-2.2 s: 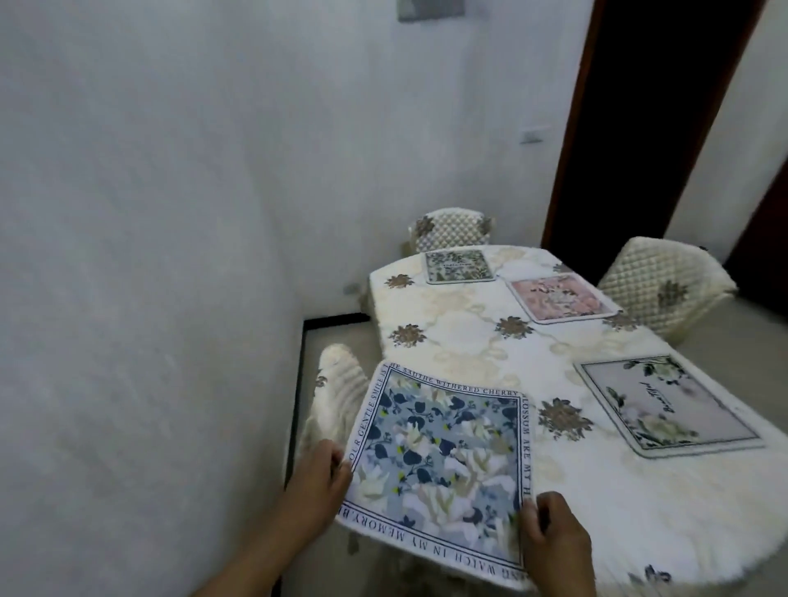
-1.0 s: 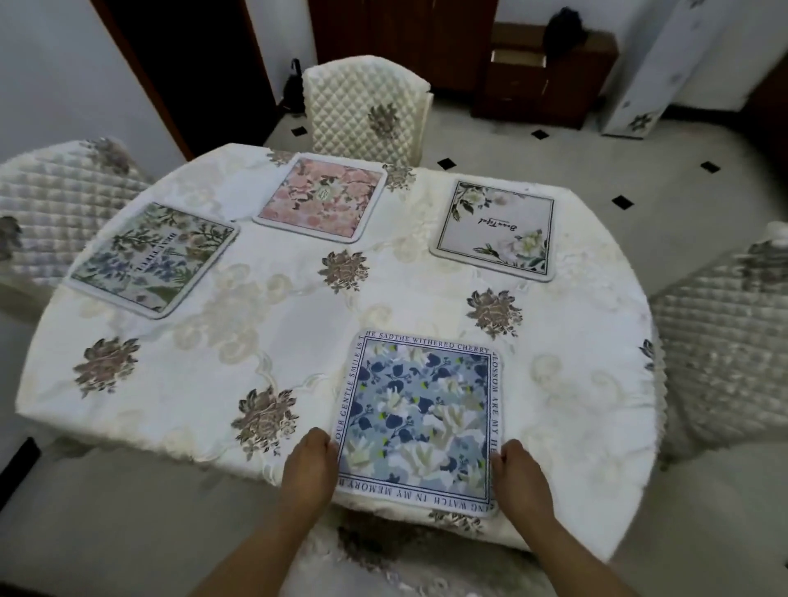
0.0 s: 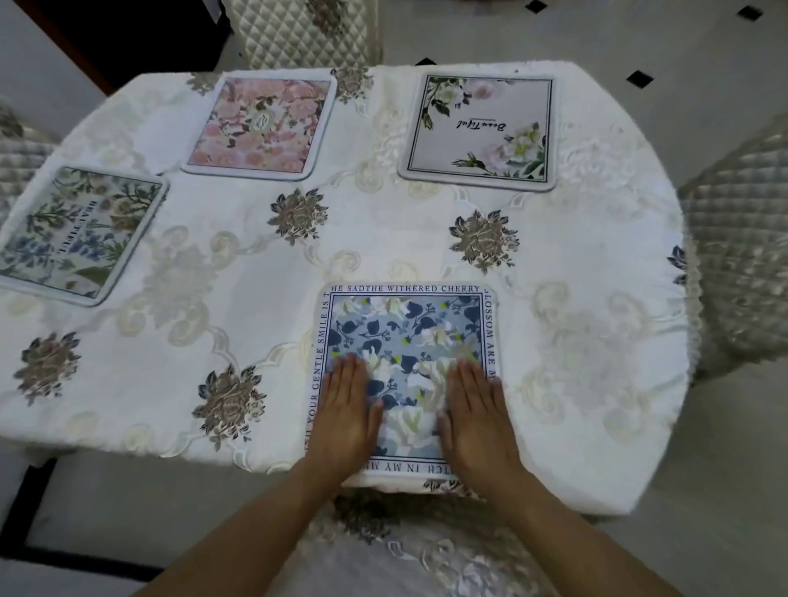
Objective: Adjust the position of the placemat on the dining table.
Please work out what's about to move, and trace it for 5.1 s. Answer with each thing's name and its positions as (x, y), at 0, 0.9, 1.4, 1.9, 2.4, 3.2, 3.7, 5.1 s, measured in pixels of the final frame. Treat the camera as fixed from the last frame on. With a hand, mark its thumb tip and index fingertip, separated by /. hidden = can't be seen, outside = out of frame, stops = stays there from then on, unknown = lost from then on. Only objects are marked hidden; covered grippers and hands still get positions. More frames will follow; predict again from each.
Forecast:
left hand: (378, 399)/(357, 359) (366, 308)/(346, 282) (381, 424)/(352, 380) (400, 414)/(390, 388) outside outside outside outside
right hand: (441, 408)/(455, 369) (460, 335)/(481, 300) (461, 452)/(480, 408) (566, 469)/(566, 432) outside outside outside outside

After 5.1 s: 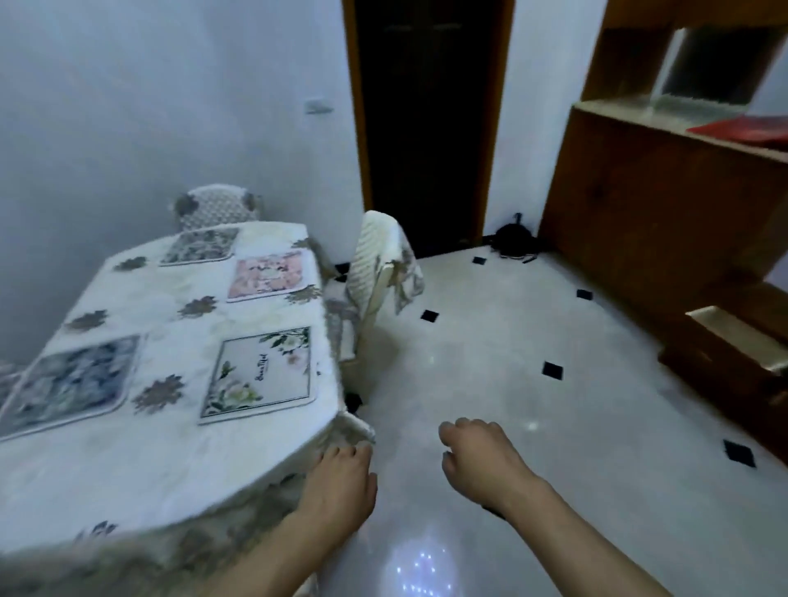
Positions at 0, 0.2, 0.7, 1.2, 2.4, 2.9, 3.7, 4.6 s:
white floral 'Beautiful' placemat: (261, 372) (261, 372) (261, 372) (267, 371) (273, 371) (270, 398) (95, 539) (106, 427)
left hand: (372, 475)/(363, 468) (332, 438)/(325, 435) (292, 370)/(286, 374) (274, 389)/(274, 395) (227, 415)/(227, 419) (202, 464)/(204, 474) outside outside
right hand: (450, 447)/(454, 447) (395, 384)/(400, 383) (336, 315)/(337, 316) (292, 320)/(290, 318) (317, 323)/(323, 324) (332, 347)/(341, 352) (197, 478)/(214, 486) (178, 412)/(188, 423)

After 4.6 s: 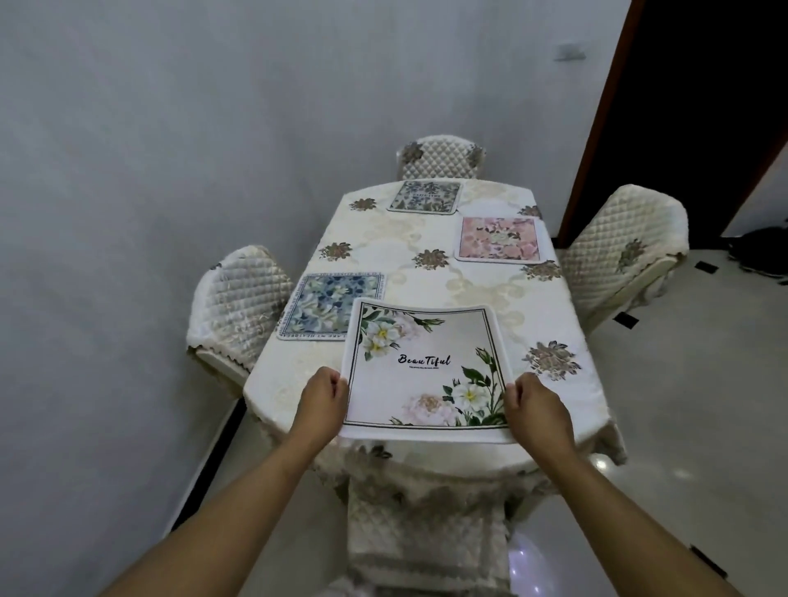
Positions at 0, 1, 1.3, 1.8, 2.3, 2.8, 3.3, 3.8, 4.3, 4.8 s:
white floral 'Beautiful' placemat: (425, 369) (415, 388) stops
left hand: (340, 379)/(338, 394) (351, 401)/(347, 411) (351, 401)/(347, 410) (373, 401)/(360, 385) (395, 411)/(392, 388) (395, 354)/(385, 334) (401, 340)/(395, 322) (388, 352)/(380, 333) (379, 402)/(366, 377) (372, 427)/(357, 400)
right hand: (514, 383)/(520, 398) (475, 408)/(481, 420) (474, 412)/(480, 423) (465, 412)/(476, 407) (407, 413)/(415, 390) (420, 370)/(428, 351) (417, 346)/(422, 328) (453, 367)/(463, 348) (454, 407)/(468, 389) (451, 421)/(469, 399)

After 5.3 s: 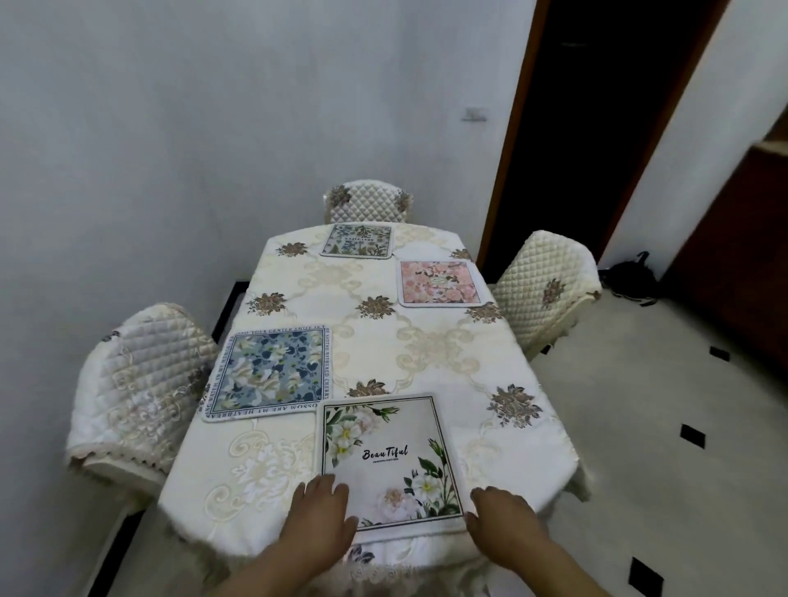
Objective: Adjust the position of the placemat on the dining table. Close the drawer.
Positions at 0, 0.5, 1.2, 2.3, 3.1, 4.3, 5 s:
left hand: (353, 518)/(340, 495) (477, 489)/(450, 470) outside outside outside outside outside
right hand: (468, 509)/(476, 506) (651, 540)/(660, 537) outside outside outside outside outside

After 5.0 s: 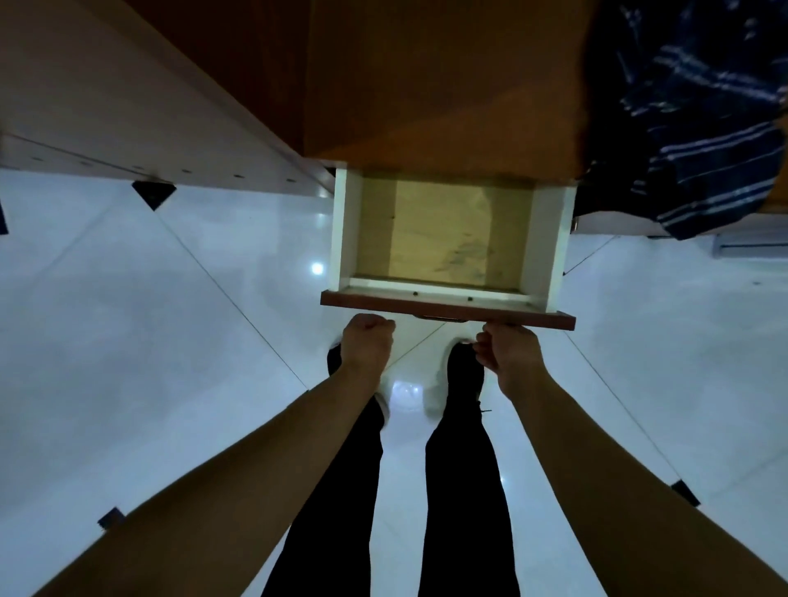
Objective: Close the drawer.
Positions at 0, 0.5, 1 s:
small wooden drawer: (449, 246) (454, 220) (452, 185)
left hand: (390, 327)/(390, 324) (394, 269)/(393, 285) (399, 170)/(398, 167)
right hand: (487, 331)/(483, 333) (493, 283)/(489, 284) (498, 188)/(494, 199)

